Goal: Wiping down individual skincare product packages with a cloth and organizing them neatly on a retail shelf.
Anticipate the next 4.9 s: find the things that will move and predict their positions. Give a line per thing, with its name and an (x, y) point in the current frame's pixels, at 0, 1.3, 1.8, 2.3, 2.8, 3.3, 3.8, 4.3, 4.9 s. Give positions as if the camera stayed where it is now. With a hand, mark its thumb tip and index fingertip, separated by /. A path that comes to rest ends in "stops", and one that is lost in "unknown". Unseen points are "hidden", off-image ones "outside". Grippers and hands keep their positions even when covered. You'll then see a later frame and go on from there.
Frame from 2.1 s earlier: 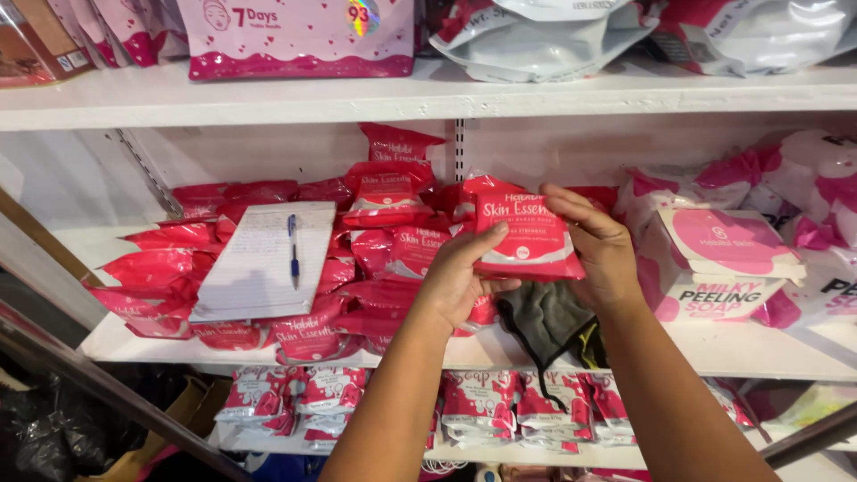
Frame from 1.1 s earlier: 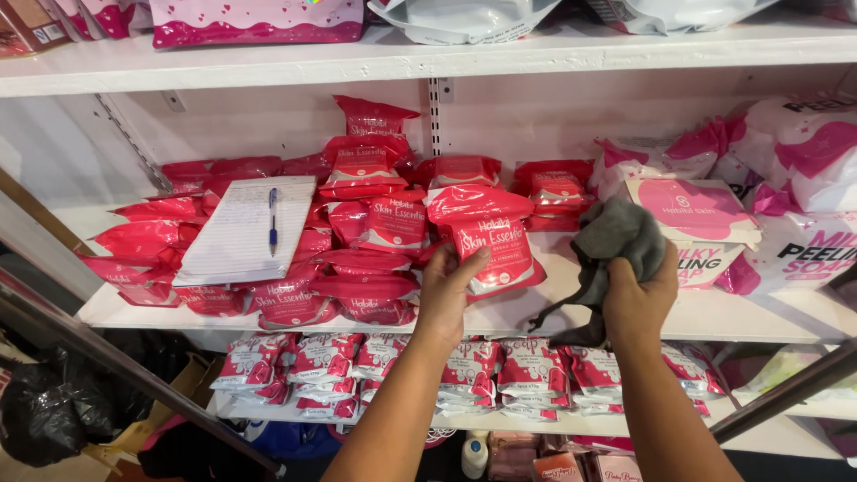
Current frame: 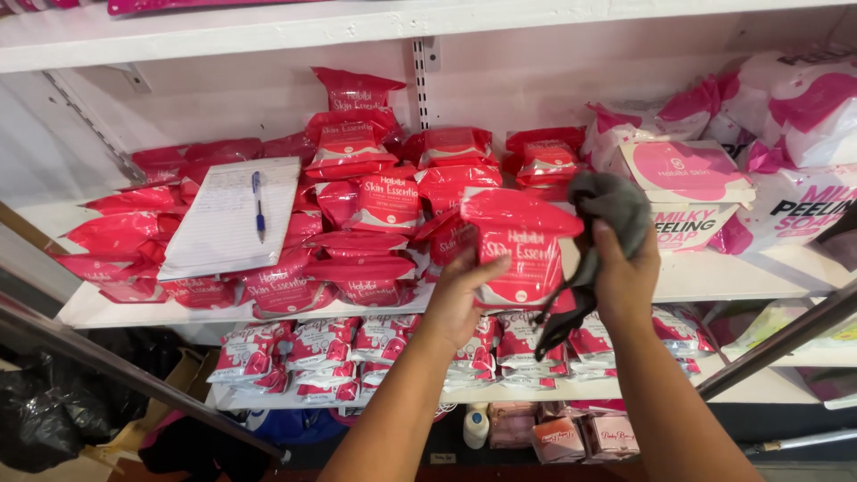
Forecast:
red Habibi soap packet: (520, 250) hidden (448, 213) (458, 228) (448, 221) (437, 213) (443, 214) (468, 224) (500, 217)
gray cleaning cloth: (603, 234) (495, 227) (518, 199) (547, 193) (523, 197) (536, 205) (512, 255) (513, 269) (526, 265)
left hand: (503, 261)/(506, 245) (457, 228)/(488, 219) (425, 210)/(471, 208) (427, 216)/(468, 206) (417, 214)/(455, 203) (394, 207)/(441, 198) (399, 209)/(444, 201) (439, 220)/(457, 210) (473, 217)/(494, 203)
right hand: (601, 224)/(616, 201) (470, 276)/(486, 223) (512, 239)/(541, 209) (541, 219)/(569, 195) (526, 243)/(547, 210) (527, 246)/(553, 215) (479, 295)/(496, 250) (491, 281)/(505, 250) (562, 277)/(573, 244)

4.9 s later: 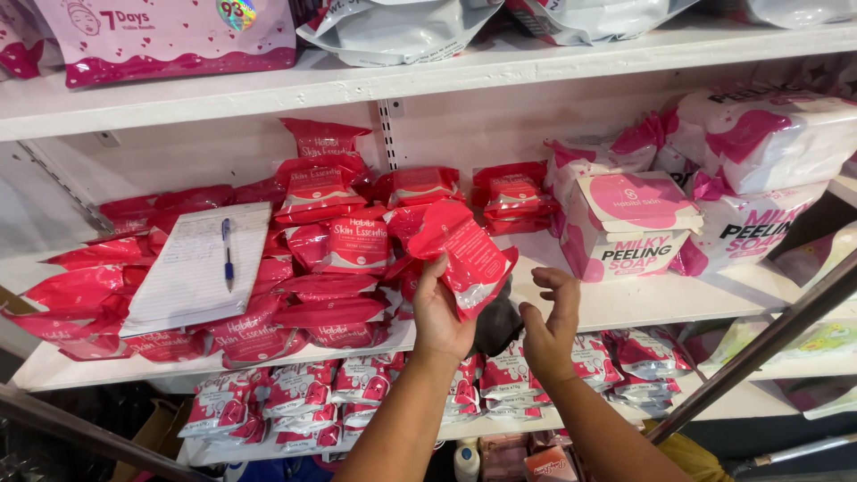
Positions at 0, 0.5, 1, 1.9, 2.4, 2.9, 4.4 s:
red Habibi soap packet: (465, 254) (538, 212) (531, 222) (527, 211) (520, 196) (504, 186) (501, 193)
left hand: (438, 256)/(459, 242) (504, 261)/(498, 217) (513, 244)/(503, 233) (527, 241)/(509, 239) (518, 241)/(497, 213) (505, 215)/(484, 196) (499, 235)/(495, 198)
right hand: (530, 307)/(537, 275) (530, 259)/(542, 226) (564, 245)/(543, 229) (552, 223)/(535, 235) (547, 213)/(553, 192) (532, 214)/(536, 186) (519, 252)/(523, 207)

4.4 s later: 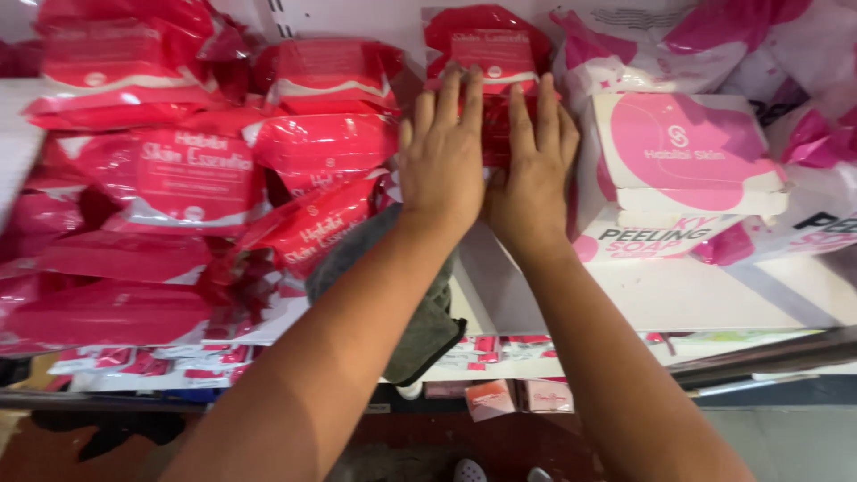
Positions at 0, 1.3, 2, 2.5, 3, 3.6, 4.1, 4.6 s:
red Habibi soap packet: (487, 56) (493, 19) stops
red Habibi soap packet: (123, 64) (123, 64) (123, 64) (123, 64) (123, 64) (70, 9) (162, 82) (377, 167)
left hand: (469, 139)/(471, 67) (470, 190)/(429, 71) (231, 270)/(123, 148) (11, 213)/outside (25, 115)/outside outside outside/(69, 93) (306, 222)/(302, 171)
right hand: (498, 172)/(520, 90) (502, 188)/(507, 92) (274, 284)/(201, 171) (56, 237)/outside (38, 124)/outside (71, 103)/outside (124, 243)/(2, 86) (373, 314)/(486, 164)

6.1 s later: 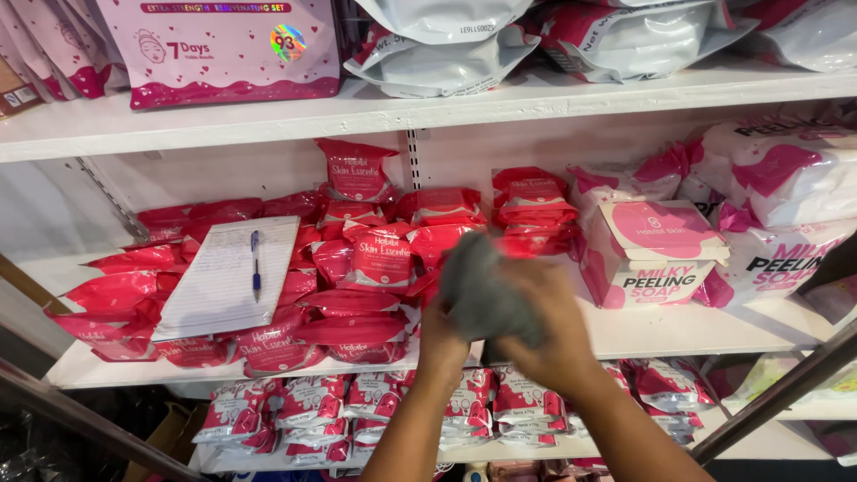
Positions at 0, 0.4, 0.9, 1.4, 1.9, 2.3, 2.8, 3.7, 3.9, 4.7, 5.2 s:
gray cleaning cloth: (485, 292) (569, 292) (506, 285) (567, 249) (578, 252) (505, 297) (474, 308) (501, 347) stops
red Habibi soap packet: hidden (498, 268) (463, 255) (497, 285) (478, 278) (454, 278) (462, 259) (476, 276) (516, 267) (537, 240) (533, 213)
left hand: (482, 300)/(473, 276) (474, 281)/(485, 279) (476, 274)/(486, 258) (506, 306)/(488, 279) (463, 276)/(470, 265) (439, 278)/(462, 273) (446, 277)/(469, 270) (468, 288)/(465, 267) (487, 282)/(494, 255) (514, 274)/(504, 257) (522, 242)/(509, 230)
right hand: (523, 316)/(533, 260) (575, 268)/(556, 260) (507, 313)/(529, 265) (562, 265)/(585, 223) (571, 264)/(594, 232) (517, 333)/(509, 300) (487, 347)/(482, 309) (516, 314)/(532, 267) (489, 298)/(527, 247) (586, 245)/(570, 247) (550, 259)/(564, 215)

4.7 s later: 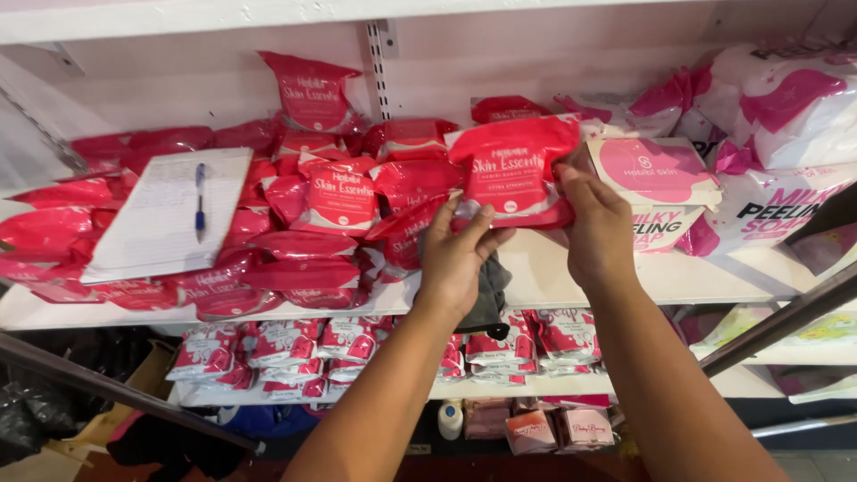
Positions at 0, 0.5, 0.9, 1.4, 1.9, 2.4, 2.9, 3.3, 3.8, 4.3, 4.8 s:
red Habibi soap packet: (514, 170) (509, 142) (507, 113) (496, 94) (502, 98) (522, 87) stops
left hand: (486, 209)/(476, 190) (498, 173)/(485, 160) (498, 138)/(492, 132) (489, 109)/(472, 108) (498, 143)/(476, 100) (495, 174)/(496, 116) (506, 164)/(501, 110) (517, 179)/(515, 113) (439, 221)/(424, 150) (352, 255)/(323, 185) (400, 281)/(378, 212)
right hand: (570, 177)/(552, 179) (529, 193)/(548, 141) (533, 152)/(544, 114) (522, 126)/(531, 96) (532, 155)/(541, 101) (509, 184)/(517, 127) (524, 176)/(534, 121) (543, 184)/(552, 115) (460, 230)/(458, 159) (390, 262)/(383, 193) (410, 285)/(411, 218)

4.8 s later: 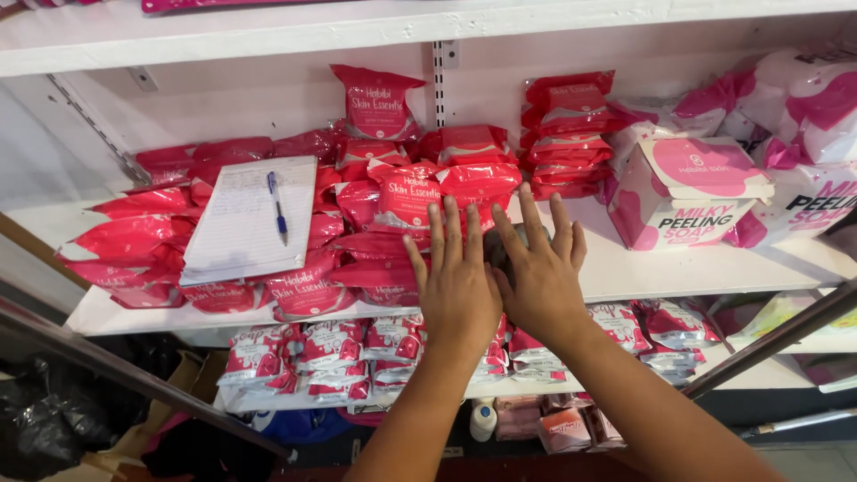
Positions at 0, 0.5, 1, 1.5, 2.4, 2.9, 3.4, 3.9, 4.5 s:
gray cleaning cloth: (509, 249) (509, 249) (528, 241) (527, 248) (397, 186) (402, 183) (413, 173) (420, 145) (483, 205)
red Habibi soap packet: (403, 197) (403, 197) (403, 197) (403, 197) (354, 180) (362, 174) (365, 163) (359, 151) (426, 215)
left hand: (487, 268)/(469, 206) (500, 261)/(493, 212) (507, 273)/(491, 221) (468, 253)/(434, 206) (376, 215)/(362, 189) (396, 196)/(369, 179) (391, 168)/(358, 168) (348, 158)/(347, 150) (414, 218)/(415, 202)
right hand: (493, 272)/(497, 211) (498, 283)/(507, 211) (502, 271)/(513, 217) (523, 260)/(535, 211) (399, 185)/(429, 159) (397, 177)/(426, 159) (420, 159)/(441, 141) (433, 128)/(468, 104) (491, 212)/(503, 148)

